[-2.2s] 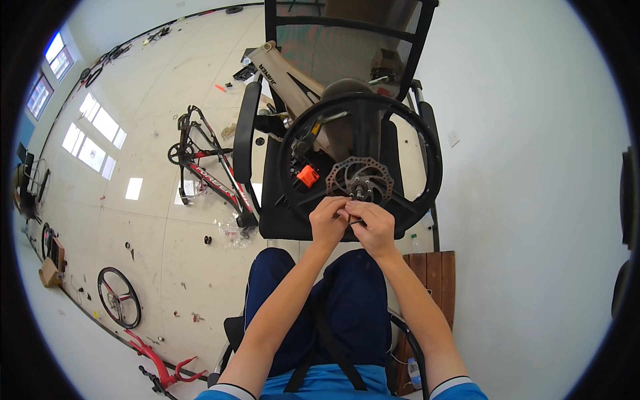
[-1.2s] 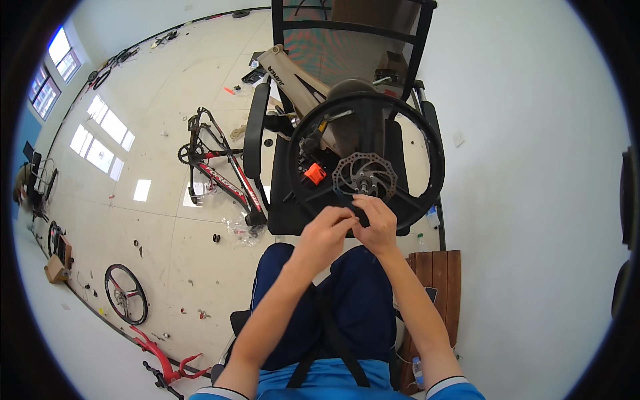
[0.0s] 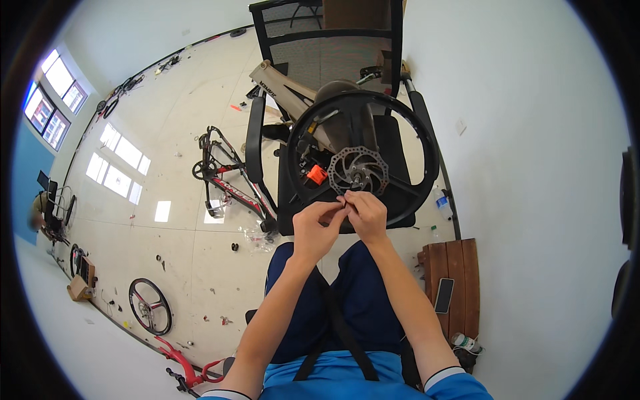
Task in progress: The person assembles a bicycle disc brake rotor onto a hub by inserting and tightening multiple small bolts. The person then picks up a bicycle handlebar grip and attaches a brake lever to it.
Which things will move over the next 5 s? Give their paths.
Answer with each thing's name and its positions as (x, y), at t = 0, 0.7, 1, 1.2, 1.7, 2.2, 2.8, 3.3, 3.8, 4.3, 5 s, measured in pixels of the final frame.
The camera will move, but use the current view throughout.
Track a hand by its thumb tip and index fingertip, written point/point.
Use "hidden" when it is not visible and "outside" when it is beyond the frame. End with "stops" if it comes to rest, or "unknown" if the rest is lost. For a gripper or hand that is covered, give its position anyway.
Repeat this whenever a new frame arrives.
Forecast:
black L-shaped hex key: (345, 203) (345, 204) (345, 204) (345, 204) (345, 207) (373, 266) (349, 269) (362, 277) (372, 265) (360, 261) (344, 255)
left hand: (344, 212)/(338, 199) (340, 211)/(341, 198) (337, 206)/(330, 209) (335, 208)/(343, 222) (336, 203)/(340, 219) (344, 226)/(342, 225) (370, 220)/(363, 223) (345, 215)/(330, 218) (335, 251)/(333, 247) (363, 273)/(365, 271) (339, 258)/(339, 253)
right hand: (346, 201)/(348, 198) (346, 199)/(347, 195) (346, 197)/(348, 196) (345, 200)/(347, 198) (343, 200)/(346, 198) (364, 259)/(367, 258) (354, 269)/(356, 269) (355, 274)/(357, 275) (365, 266)/(368, 267) (374, 254)/(378, 256) (349, 262)/(350, 262)

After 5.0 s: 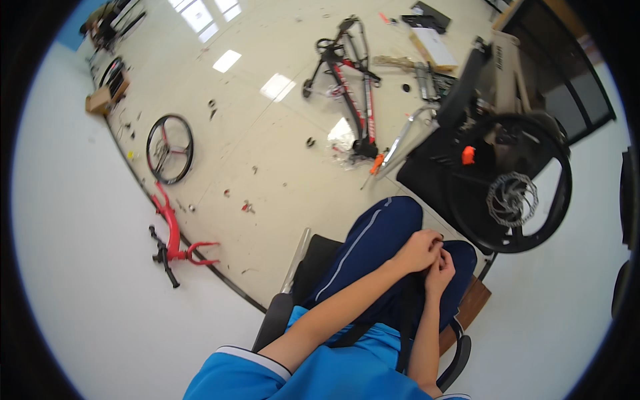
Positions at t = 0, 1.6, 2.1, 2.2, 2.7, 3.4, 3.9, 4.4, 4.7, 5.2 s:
black L-shaped hex key: (440, 241) hidden (416, 283) (414, 279) (412, 276) (409, 271) (413, 272) (416, 274) (418, 274) (408, 287)
left hand: (440, 243)/(440, 238) (458, 261)/(454, 261) (456, 282)/(459, 283) (460, 287)/(462, 287) (465, 286)/(467, 284) (467, 287)/(470, 287) (456, 302)/(458, 303) (467, 300)/(463, 300) stops
right hand: (438, 250)/(435, 248) (545, 266)/(539, 266) (418, 283)/(415, 287) (416, 277)/(416, 283) (423, 275)/(421, 281) (411, 266)/(408, 268) (418, 278)/(414, 282) (415, 282)/(416, 289) (415, 273)/(417, 276) (416, 285)/(413, 291)

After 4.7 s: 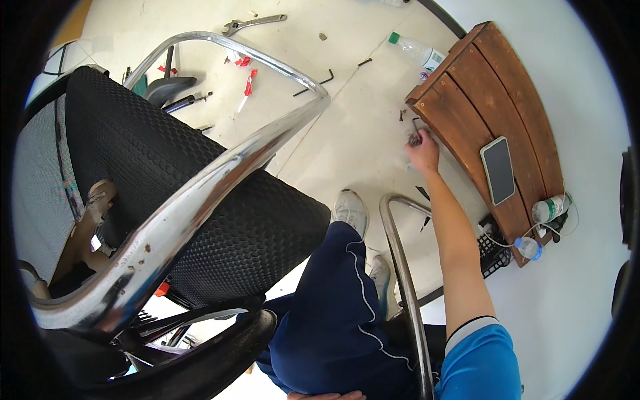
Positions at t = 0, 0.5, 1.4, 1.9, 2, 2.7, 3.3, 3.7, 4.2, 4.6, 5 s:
black L-shaped hex key: (416, 126) (432, 144) (404, 143) stops
black handlebar with grip: (555, 228) (555, 228) (555, 228) (555, 228) (555, 228) (542, 219) (564, 242) (570, 261) (573, 294) (557, 281) (575, 253)
silver brake lever: (414, 140) (406, 154) stops
left hand: outside/(362, 399) outside (343, 397)/(336, 387) (344, 377)/(340, 371) (341, 372)/(338, 366) (328, 374)/(327, 368) (353, 365)/(354, 360) (361, 360)/(363, 356) (353, 354)/(357, 347) stops
right hand: (410, 142)/(417, 135) (432, 139)/(441, 138) (413, 201)/(412, 198) (493, 242)/(494, 241) (527, 235)/(528, 234) (535, 222)/(548, 217) (566, 250)/(570, 243) (568, 276)/(572, 273) (576, 287)/(565, 299) (559, 289)/(566, 289) (572, 258)/(574, 260)

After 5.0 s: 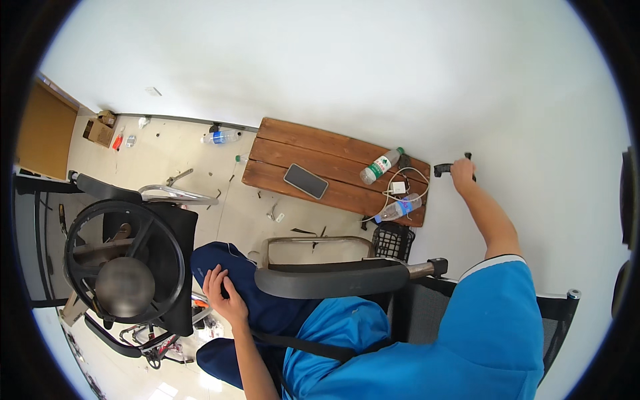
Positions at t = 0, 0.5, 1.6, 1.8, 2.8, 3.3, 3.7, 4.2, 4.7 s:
black L-shaped hex key: (285, 214) (285, 214) (285, 214) (281, 218) (294, 232) (269, 253) (220, 294) (196, 344) (198, 353)
black handlebar with grip: (450, 168) (299, 187) (240, 206) (233, 210) (223, 204) (175, 283) (168, 360) outside outside
silver brake lever: (271, 212) (271, 212) (271, 212) (273, 215) (286, 226) (249, 229) (210, 375) outside outside
left hand: (226, 278)/(226, 272) (234, 253)/(237, 244) (263, 236)/(256, 228) (262, 239)/(256, 230) (256, 229)/(248, 215) (221, 294)/(196, 275) (205, 359)/(177, 344) outside/(180, 394) outside
right hand: (458, 174)/(462, 173) (318, 189)/(336, 201) (281, 232)/(283, 216) (282, 226)/(282, 216) (289, 238)/(295, 235) (264, 218)/(265, 222) (225, 350)/(220, 341) outside/(211, 396) outside

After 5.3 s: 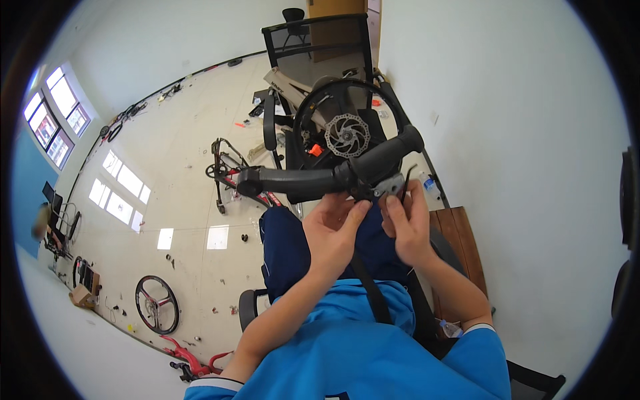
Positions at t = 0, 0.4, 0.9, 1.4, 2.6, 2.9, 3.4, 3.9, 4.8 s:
black L-shaped hex key: (407, 181) (419, 201) (411, 203) (407, 204) (411, 226) (416, 219) (429, 215) (435, 214) (396, 250)
black handlebar with grip: (338, 178) (344, 170) (350, 174) (353, 177) (360, 181) (361, 180) (345, 190) (339, 226) hidden
silver brake lever: (390, 187) (381, 206) (380, 216) (382, 213) (381, 224) (381, 221) (361, 223) (351, 245) hidden
left hand: (364, 207)/(358, 185) (355, 201)/(355, 182) (360, 210)/(360, 188) (360, 214)/(361, 191) (369, 219)/(376, 194) (367, 216)/(373, 191) (350, 217)/(351, 202) (339, 238)/(341, 238) (307, 232)/(304, 236)
right hand: (390, 201)/(392, 195) (389, 215)/(387, 207) (391, 220)/(381, 210) (389, 221)/(380, 210) (392, 230)/(379, 218) (390, 227)/(379, 216) (374, 229)/(368, 219) (424, 215)/(424, 219) (389, 250)/(392, 253)

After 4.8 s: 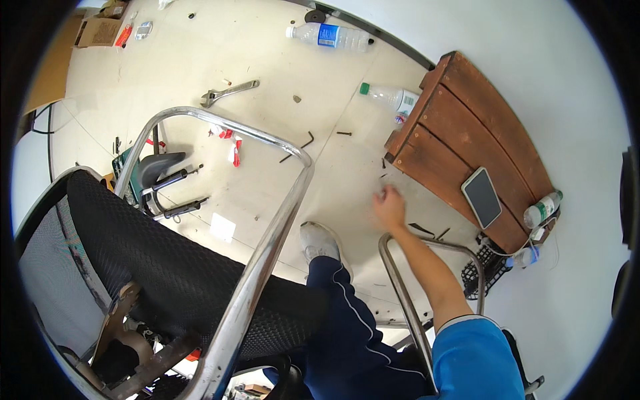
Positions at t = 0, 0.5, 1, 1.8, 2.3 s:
black L-shaped hex key: (383, 184) (372, 183) (408, 297) hidden hidden
right hand: (373, 192)/(380, 188) (370, 188)/(376, 189) (451, 319)/(455, 309) unknown

